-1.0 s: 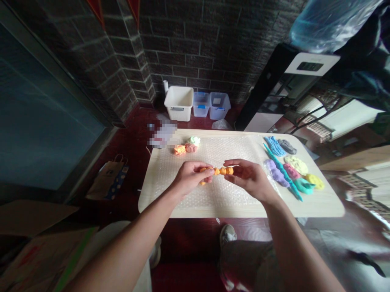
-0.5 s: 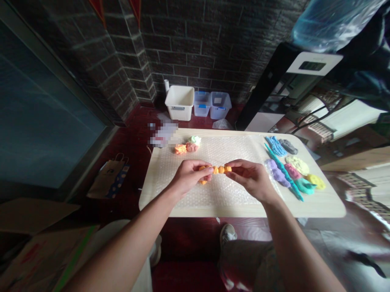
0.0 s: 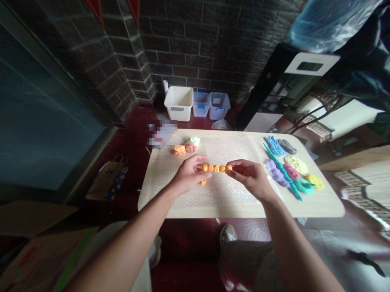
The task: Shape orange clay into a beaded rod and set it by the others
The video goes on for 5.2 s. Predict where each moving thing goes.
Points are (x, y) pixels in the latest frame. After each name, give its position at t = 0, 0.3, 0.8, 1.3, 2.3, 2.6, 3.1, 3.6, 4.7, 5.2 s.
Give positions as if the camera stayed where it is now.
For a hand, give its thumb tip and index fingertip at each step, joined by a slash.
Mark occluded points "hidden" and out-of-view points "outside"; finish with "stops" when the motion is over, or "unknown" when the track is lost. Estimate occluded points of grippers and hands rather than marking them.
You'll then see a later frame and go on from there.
beaded orange clay rod: (217, 168) (221, 161) (218, 163) (210, 158) stops
small orange clay lump: (203, 182) (203, 182) (203, 175) (211, 172) hidden hidden hidden hidden (213, 160) hidden
left hand: (213, 174)/(208, 160) (201, 170)/(201, 157) (203, 182)/(205, 178) (214, 178)/(216, 175) (203, 151)/(203, 167) (199, 149)/(191, 163) (201, 151)/(199, 163) (201, 152)/(200, 167) (203, 169)/(202, 163) (205, 162)/(207, 167)
right hand: (227, 172)/(228, 166) (229, 167)/(231, 163) (226, 170)/(228, 167) (211, 177)/(210, 169) (221, 159)/(226, 176) (218, 161)/(224, 175) (212, 159)/(217, 175) (212, 158)/(214, 172) (216, 156)/(218, 169) (221, 155)/(225, 172)

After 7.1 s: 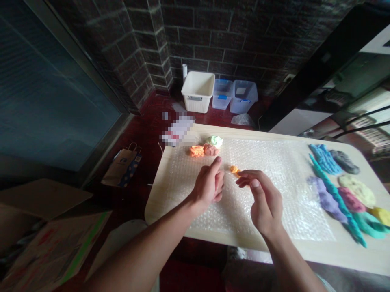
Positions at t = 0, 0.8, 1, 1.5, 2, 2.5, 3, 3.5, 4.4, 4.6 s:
small orange clay lump: hidden hidden (219, 170) hidden hidden hidden (235, 180) (240, 181) (264, 181) (269, 181)
left hand: (222, 157)/(214, 184) (222, 156)/(225, 176) (232, 170)/(230, 169) (223, 155)/(217, 183) (220, 155)/(219, 181) (217, 163)/(216, 176) (240, 172)/(241, 170) (244, 177)/(244, 177) (222, 162)/(228, 170) (223, 162)/(229, 171)
right hand: (252, 180)/(238, 176) (246, 179)/(236, 177) (247, 179)/(236, 177) (245, 179)/(235, 178) (245, 179)/(235, 178) (246, 179)/(236, 179) (233, 186)/(230, 173) (236, 187)/(234, 168) (283, 165)/(279, 194) (272, 167)/(269, 178)

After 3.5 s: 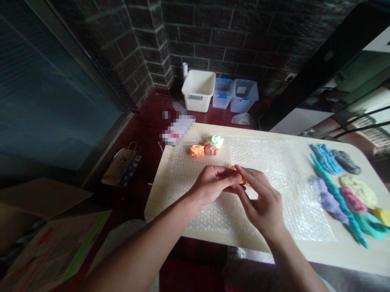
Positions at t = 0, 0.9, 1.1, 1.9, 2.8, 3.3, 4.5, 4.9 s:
small orange clay lump: (241, 181) (265, 181) (271, 181) (270, 183) (281, 188) hidden hidden (259, 179)
left hand: (245, 177)/(245, 177) (223, 162)/(229, 170) (224, 162)/(229, 171) (226, 164)/(230, 172) stops
right hand: (237, 187)/(236, 168) (285, 165)/(280, 195) (273, 167)/(271, 179) (274, 170)/(272, 183) (277, 165)/(275, 194) (275, 165)/(276, 193) (276, 167)/(287, 195) (267, 169)/(260, 167)

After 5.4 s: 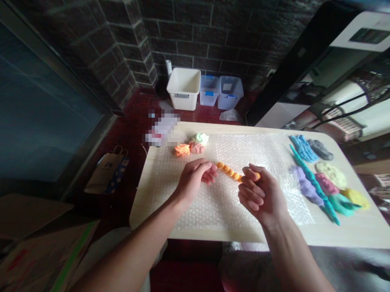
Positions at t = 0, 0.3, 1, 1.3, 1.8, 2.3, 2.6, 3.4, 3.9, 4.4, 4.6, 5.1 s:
small orange clay lump: (256, 176) (247, 173) (242, 175) (240, 176) (250, 183) (248, 183) hidden hidden (239, 171) (248, 167) (263, 167) (242, 178)
right hand: (250, 165)/(258, 179) (247, 165)/(246, 168) (252, 160)/(254, 184) (241, 166)/(239, 171) (245, 163)/(238, 167) (247, 163)/(243, 180) (250, 162)/(260, 191) (249, 163)/(262, 191) (244, 176)/(239, 161) (247, 167)/(244, 163) (249, 167)/(247, 163) (232, 174)/(233, 176)

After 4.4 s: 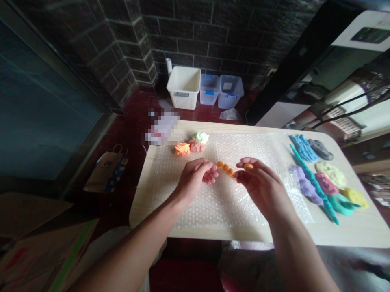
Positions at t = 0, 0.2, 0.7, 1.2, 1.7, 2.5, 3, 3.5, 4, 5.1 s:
beaded orange clay rod: (229, 170) (229, 170) (229, 170) (207, 176) (180, 194) (189, 203) (191, 200) (188, 201) (188, 201) (185, 206)
small orange clay lump: (248, 166) (263, 167) (242, 178) (233, 181) (237, 171) (241, 172) (244, 172) hidden hidden (255, 176)
left hand: (213, 163)/(216, 171) (213, 164)/(217, 170) (210, 162)/(215, 169) (200, 151)/(217, 155) (196, 151)/(206, 166) (210, 161)/(217, 176) (206, 163)/(216, 175) (208, 165)/(216, 176) (209, 165)/(216, 176) (203, 159)/(209, 170)
right hand: (248, 166)/(245, 162) (249, 167)/(248, 163) (232, 174)/(234, 175) (215, 181)/(214, 181) (237, 170)/(229, 163) (251, 160)/(265, 184) (239, 163)/(238, 163) (251, 159)/(264, 181) (251, 157)/(262, 179) (252, 163)/(256, 170)

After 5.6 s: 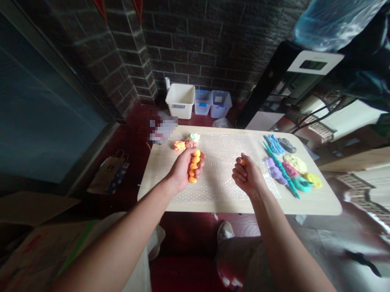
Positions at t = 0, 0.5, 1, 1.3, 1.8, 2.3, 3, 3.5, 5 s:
beaded orange clay rod: (194, 166) (203, 165) stops
small orange clay lump: (243, 161) (231, 160) hidden hidden hidden (239, 162) hidden hidden (240, 162)
left hand: (198, 148)/(203, 157) (207, 149)/(212, 157) (205, 150)/(210, 158) stops
right hand: (240, 152)/(241, 162) (230, 157)/(230, 155) (231, 154)/(238, 165) (231, 153)/(238, 165) (230, 149)/(229, 152) (235, 153)/(234, 156) (237, 149)/(242, 164) (241, 149)/(246, 164) (236, 149)/(237, 160)

